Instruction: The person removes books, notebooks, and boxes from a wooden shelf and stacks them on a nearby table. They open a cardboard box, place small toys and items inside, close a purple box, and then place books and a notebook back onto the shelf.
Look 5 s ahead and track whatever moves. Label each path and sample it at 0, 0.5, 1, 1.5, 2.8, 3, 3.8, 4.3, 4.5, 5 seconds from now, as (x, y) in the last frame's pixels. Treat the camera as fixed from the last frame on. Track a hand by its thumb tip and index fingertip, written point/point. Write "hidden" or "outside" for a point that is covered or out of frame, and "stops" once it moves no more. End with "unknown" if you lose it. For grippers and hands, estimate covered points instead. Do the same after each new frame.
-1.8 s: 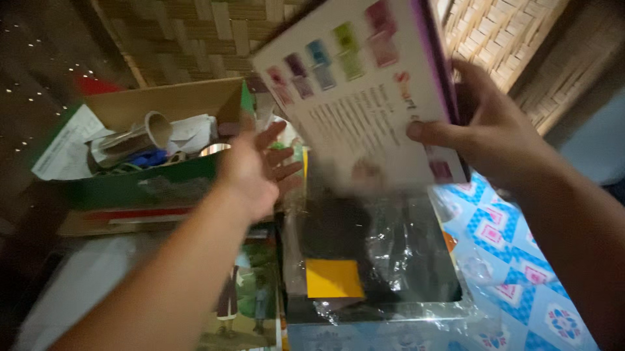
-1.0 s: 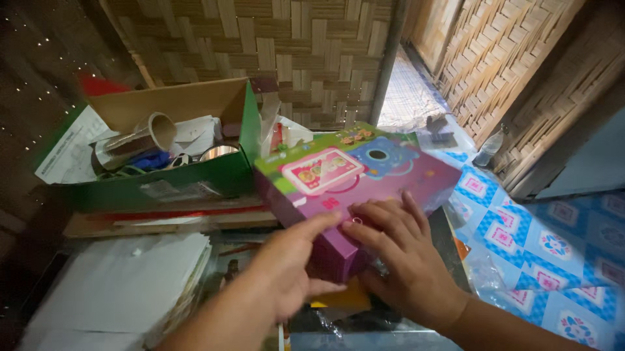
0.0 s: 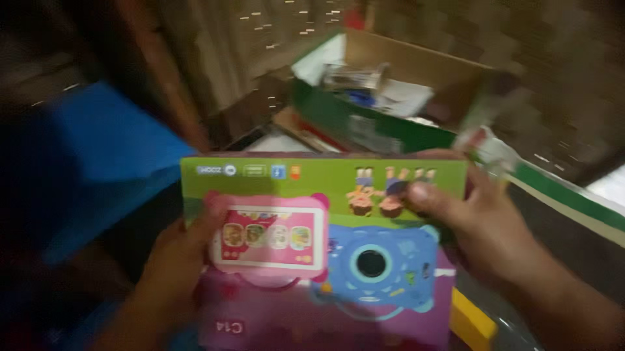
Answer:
purple and green kids' tablet box: (324, 253) (73, 183) (166, 224) (209, 276) (465, 269) stops
green shoebox with red lid: (391, 102) (391, 102) (391, 102) (391, 102) (345, 102) (354, 103) (367, 108) (362, 112) stops
left hand: (216, 205)/(241, 214) (46, 222)/(82, 224) (150, 268)/(183, 257) (203, 295)/(227, 294) (334, 112)/(339, 122) (332, 127)/(336, 139) (325, 111)/(317, 128) (289, 64)/(285, 76) (288, 63)/(279, 77) (285, 78)/(283, 89)
right hand: (417, 191)/(414, 168) (199, 190)/(233, 156) (251, 225)/(285, 208) (251, 257)/(274, 242) (564, 206)/(545, 199) (525, 110)/(508, 125) (513, 98)/(506, 90) (514, 137)/(490, 157) (466, 147)/(461, 163) (467, 152)/(492, 156)

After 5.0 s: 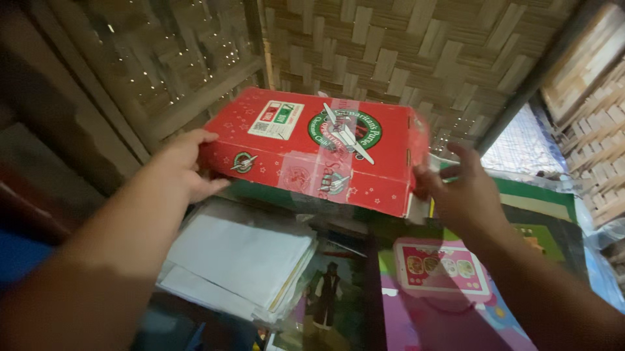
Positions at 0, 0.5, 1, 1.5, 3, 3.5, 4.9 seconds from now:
purple and green kids' tablet box: (459, 297) (459, 297) (459, 297) (459, 297) (459, 301) (459, 196) outside
green shoebox with red lid: (312, 151) (313, 157) (308, 149) (310, 146) (243, 143) (187, 246) outside
left hand: (212, 134)/(212, 143) (249, 141)/(281, 151) (256, 138)/(267, 161) (247, 134)/(262, 163) (174, 148)/(202, 136) (90, 245)/(137, 216) outside
right hand: (420, 166)/(439, 158) (378, 216)/(414, 160) (370, 203)/(378, 136) (361, 207)/(356, 150) (460, 262)/(444, 238) (465, 145)/(447, 147) outside/(172, 340)

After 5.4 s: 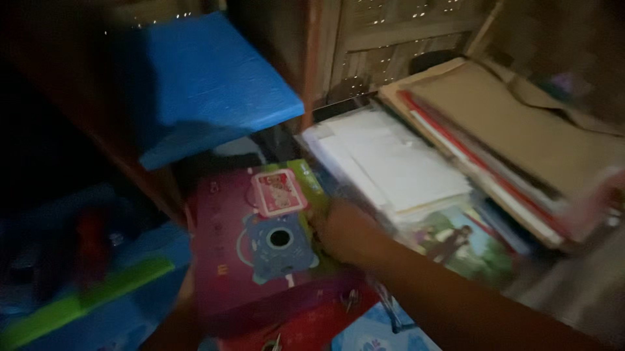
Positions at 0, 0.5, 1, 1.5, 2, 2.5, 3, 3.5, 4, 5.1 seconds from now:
purple and green kids' tablet box: (266, 239) (270, 195) (259, 186) (258, 166) (265, 156) (276, 177) stops
green shoebox with red lid: (298, 327) (289, 252) (278, 241) (267, 200) (269, 187) (267, 200) stops
plastic pack of colored paper: hidden hidden hidden hidden hidden hidden outside outside outside (274, 212)
left hand: (210, 252)/(227, 242) (229, 191)/(251, 189) (248, 229)/(245, 247) (240, 174)/(236, 173) (256, 174)/(249, 171) (335, 195)/(321, 179) (591, 258)/(572, 240) (621, 313)/(599, 281) (564, 265)/(553, 252) (255, 231)/(240, 222)
right hand: (314, 221)/(322, 219) (313, 195)/(303, 179) (292, 187)/(299, 191) (290, 184)/(295, 186) (287, 197)/(289, 204) (412, 176)/(417, 147) outside outside outside (396, 229)/(399, 197)

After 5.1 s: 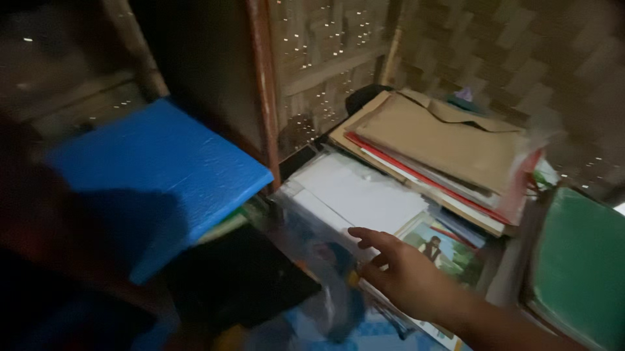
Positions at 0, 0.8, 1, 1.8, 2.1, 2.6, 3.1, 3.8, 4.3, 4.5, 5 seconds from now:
plastic pack of colored paper: (239, 278) (229, 245) (234, 251) (233, 241) stops
stack of dark green notebooks: (581, 268) (581, 268) (581, 268) (581, 268) (589, 276) (595, 277) (601, 276) (587, 288) outside outside outside
left hand: (226, 298)/(207, 294) (226, 263)/(201, 254) (227, 258)/(199, 248) (358, 216)/(353, 216) (530, 223)/(517, 200) (563, 253)/(542, 227) (551, 247)/(529, 227) (549, 251)/(524, 245) outside outside outside/(620, 199)
right hand: (356, 263)/(350, 229) (424, 207)/(422, 194) (427, 203)/(426, 190) outside outside outside outside outside outside outside outside

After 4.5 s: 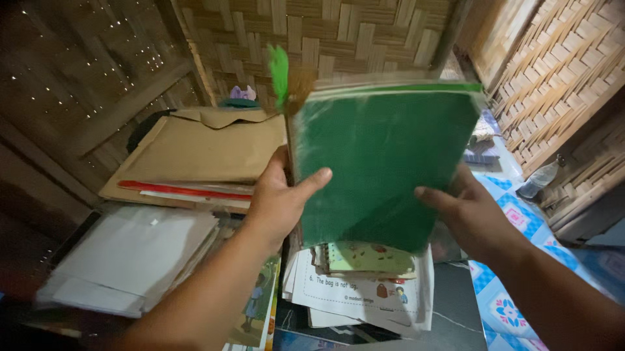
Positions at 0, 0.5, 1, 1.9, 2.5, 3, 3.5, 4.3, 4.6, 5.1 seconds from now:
stack of dark green notebooks: (381, 168) (366, 179) (331, 154) outside outside outside outside hidden hidden hidden
stack of small books with Sank Magic copybook: (369, 259) (369, 259) (369, 259) (369, 259) (369, 259) (369, 259) (369, 259) (375, 231) (381, 226) (406, 192)
left hand: (327, 172)/(316, 153) (322, 189)/(316, 172) (303, 193)/(293, 182) outside outside outside (258, 283)/(261, 260) (366, 236)/(356, 235) (370, 226)/(360, 228) (383, 213)/(373, 183)
right hand: (421, 191)/(424, 155) (411, 197)/(417, 157) (393, 192)/(395, 158) outside outside outside (380, 238)/(404, 213) (397, 256)/(415, 260) (403, 257)/(414, 259) (433, 205)/(429, 177)

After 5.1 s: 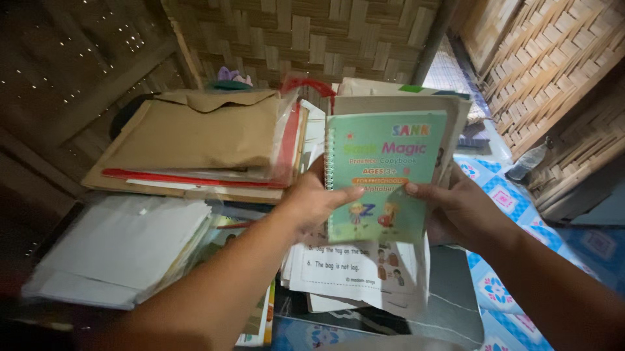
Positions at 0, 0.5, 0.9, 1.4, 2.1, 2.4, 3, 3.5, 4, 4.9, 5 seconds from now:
stack of small books with Sank Magic copybook: (383, 174) (377, 187) (383, 169) (479, 177) (374, 212) (326, 206) (316, 217) (319, 220) (318, 226) (308, 225) (311, 225)
white AG Family worksheets: (356, 263) (356, 263) (356, 263) (356, 263) (356, 263) (395, 216) (383, 220) (387, 216) (379, 216) (369, 216) (368, 211)
left hand: (360, 195)/(351, 164) (364, 210)/(334, 164) (367, 180)/(334, 154) (323, 225)/(291, 200) (341, 195)/(357, 204) (301, 201)/(312, 197) (294, 209)/(301, 199) (296, 212)/(297, 207) (294, 217)/(298, 212) (284, 218)/(291, 214) (284, 219)/(289, 215)
right hand: (409, 186)/(406, 158) (384, 225)/(382, 209) (401, 202)/(401, 177) (491, 195)/(495, 190) (402, 214)/(385, 224) (406, 234)/(414, 241) (399, 245)/(407, 223) (397, 227)/(406, 201) (393, 232)/(389, 204) (363, 202)/(379, 199) (359, 210)/(382, 183)

